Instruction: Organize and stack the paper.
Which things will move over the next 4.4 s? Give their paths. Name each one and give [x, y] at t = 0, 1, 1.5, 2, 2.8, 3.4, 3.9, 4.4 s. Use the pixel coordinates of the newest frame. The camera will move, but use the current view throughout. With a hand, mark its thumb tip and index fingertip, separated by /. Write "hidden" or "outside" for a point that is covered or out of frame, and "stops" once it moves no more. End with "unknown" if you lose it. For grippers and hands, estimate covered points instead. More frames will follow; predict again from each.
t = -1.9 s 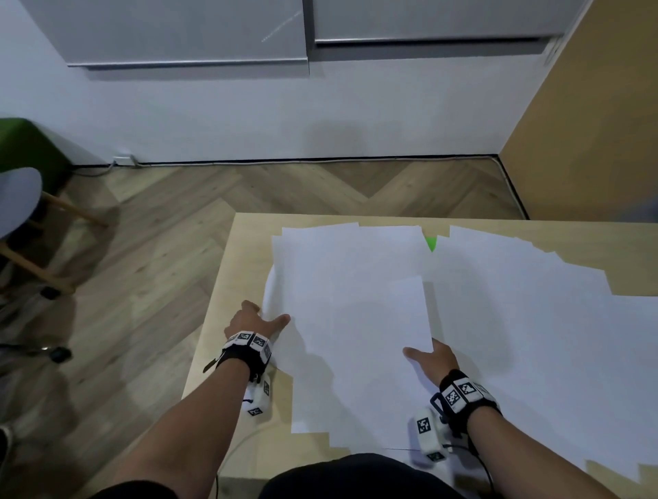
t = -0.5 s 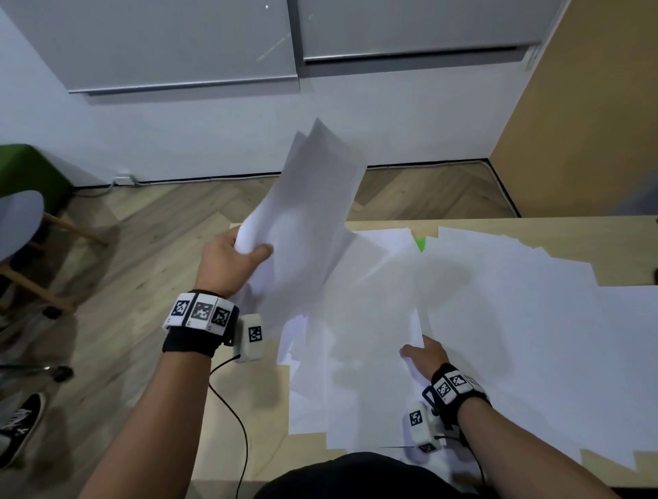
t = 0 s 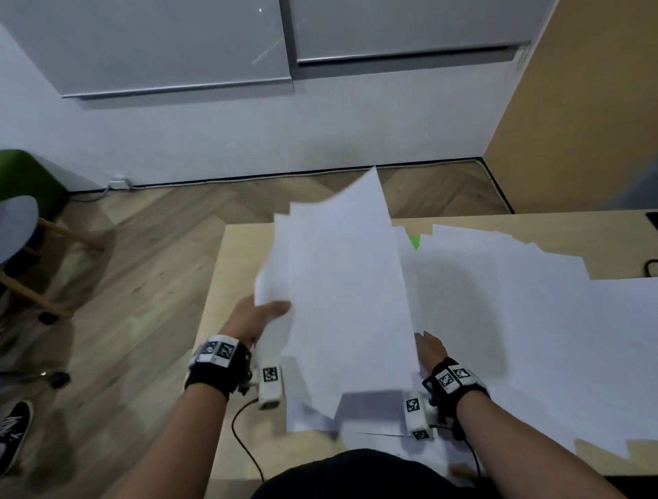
stack of white paper: [375, 409] [370, 354] [354, 324] [371, 235] [364, 277] [365, 280] [361, 287] [410, 312]
left hand: [290, 307]/[284, 303] [332, 338]/[326, 355] [329, 328]/[317, 314] [323, 267]/[310, 239] [333, 284]/[326, 267] [331, 300]/[324, 278] [336, 320]/[332, 305] [374, 335]/[373, 327]
right hand: [407, 338]/[409, 344] [395, 345]/[399, 339] [385, 320]/[382, 314] [402, 263]/[415, 246] [391, 285]/[399, 275] [399, 296]/[404, 283] [394, 322]/[391, 312] [442, 344]/[449, 333]

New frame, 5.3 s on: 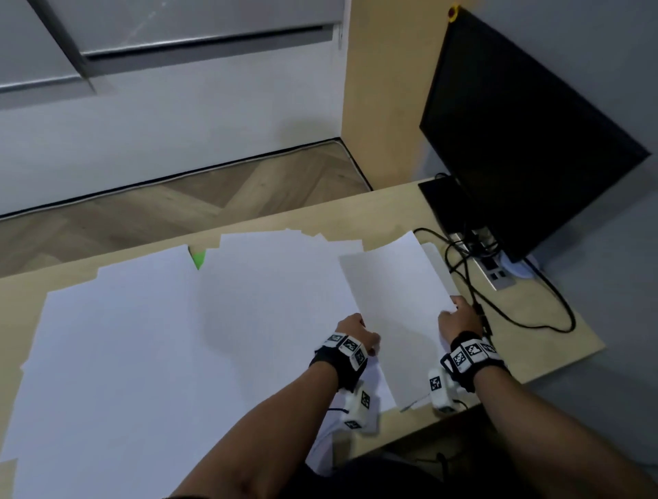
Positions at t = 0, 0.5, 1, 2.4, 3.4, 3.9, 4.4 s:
stack of white paper: [403, 319] [416, 321] [419, 323] [425, 320] stops
stack of white paper: hidden hidden hidden hidden [204, 362] [257, 353] [235, 359]
left hand: [378, 344]/[366, 336] [391, 332]/[374, 318] [354, 328]/[343, 312] [69, 428]/[49, 412] [209, 396]/[199, 382] [171, 381]/[111, 381] [145, 386]/[88, 389]
right hand: [449, 313]/[449, 298] [457, 318]/[462, 306] [432, 312]/[443, 290] [170, 400]/[216, 360] [234, 371]/[257, 360] [292, 370]/[308, 348] [287, 374]/[293, 364]

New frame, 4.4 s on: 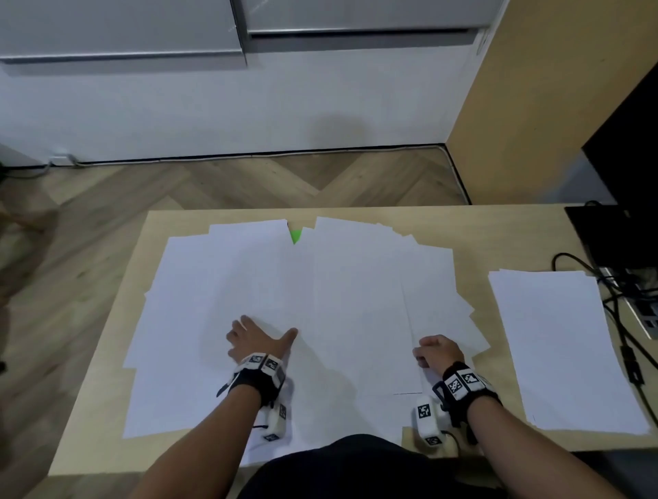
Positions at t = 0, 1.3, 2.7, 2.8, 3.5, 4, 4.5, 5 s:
stack of white paper: [365, 329] [382, 314] [380, 349] [377, 349] [368, 353] [378, 334] [383, 347] [405, 356]
left hand: [297, 329]/[249, 318] [354, 325]/[349, 313] [287, 341]/[254, 333] [289, 338]/[259, 329] [346, 351]/[326, 338] [345, 338]/[346, 330] [358, 343]/[348, 333] [330, 332]/[280, 298]
right hand: [416, 358]/[420, 349] [408, 320]/[427, 316] [405, 350]/[413, 342] [403, 352]/[410, 345] [389, 354]/[390, 341] [402, 320]/[396, 324] [403, 349]/[406, 342] [434, 354]/[437, 350]

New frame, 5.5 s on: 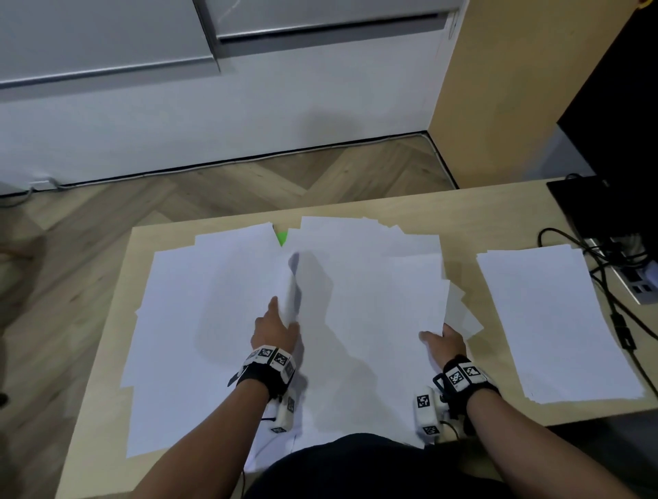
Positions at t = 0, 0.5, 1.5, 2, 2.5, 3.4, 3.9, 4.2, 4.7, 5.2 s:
stack of white paper: [391, 340] [384, 345] [378, 340] [372, 341] [388, 343] [353, 302] [360, 275] [354, 220] [365, 262] [364, 269]
left hand: [294, 323]/[271, 297] [395, 347]/[382, 312] [288, 337]/[243, 319] [320, 325]/[318, 307] [365, 351]/[373, 329] [321, 312]/[299, 304] [328, 284]/[321, 261] [320, 258]/[321, 240] [326, 272]/[320, 251] [323, 291]/[324, 280]
right hand: [421, 337]/[423, 333] [429, 310]/[419, 328] [406, 328]/[412, 319] [403, 334]/[402, 330] [423, 336]/[419, 336] [393, 324]/[388, 308] [389, 286]/[393, 275] [387, 258]/[402, 241] [387, 273]/[398, 258] [395, 293]/[396, 280]

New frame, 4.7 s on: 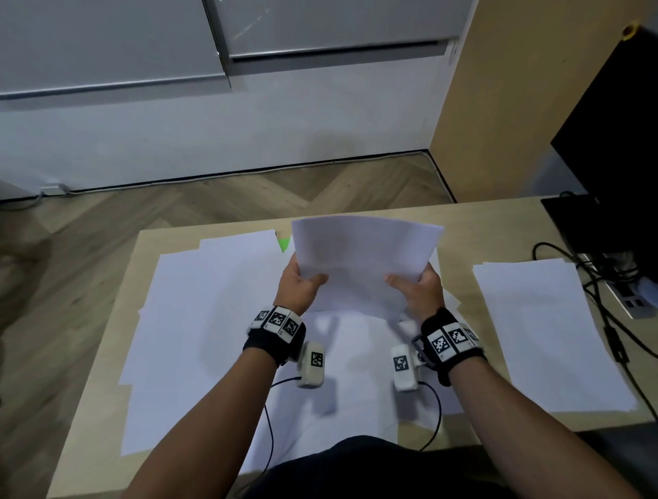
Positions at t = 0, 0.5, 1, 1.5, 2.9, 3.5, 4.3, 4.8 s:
stack of white paper: [363, 268] [362, 275] [388, 272] [487, 322] [543, 336] stops
left hand: [326, 275]/[320, 255] [322, 295]/[323, 284] [347, 303]/[343, 286] [456, 340]/[449, 327] [345, 349]/[300, 313] [346, 358]/[305, 313] [244, 330]/[193, 332] [211, 349]/[155, 356]
right hand: [384, 278]/[395, 264] [392, 298]/[393, 287] [429, 299]/[426, 300] [551, 340]/[550, 328] [432, 312]/[450, 295] [387, 340]/[409, 314] [367, 340]/[388, 316] [314, 341]/[344, 314]

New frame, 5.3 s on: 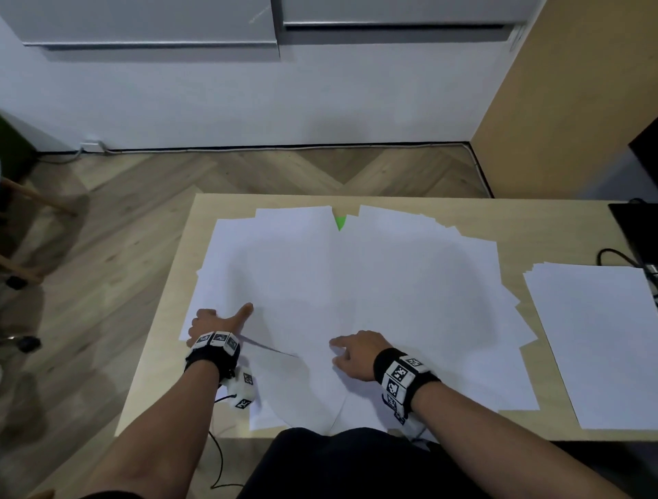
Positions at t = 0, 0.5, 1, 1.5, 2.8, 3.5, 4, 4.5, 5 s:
stack of white paper: [262, 309] [323, 318] [388, 336] [395, 342] [409, 342] [416, 335] [396, 323] [438, 341] [416, 333]
white paper sheet: hidden hidden hidden [271, 344] [340, 205] [358, 312] hidden hidden hidden
left hand: [253, 305]/[216, 314] [301, 306]/[298, 294] [292, 314]/[249, 300] [260, 319]/[222, 309] [330, 205]/[325, 193] [334, 318]/[311, 329] [353, 329]/[339, 347] [332, 330]/[329, 323] [386, 316]/[359, 302]
right hand: [336, 354]/[334, 343] [361, 300]/[387, 270] [409, 317]/[417, 314] [421, 326]/[432, 325] [439, 332]/[453, 326] [464, 298]/[442, 314] [447, 316]/[450, 325] [462, 314]/[465, 317] [438, 329]/[438, 318]

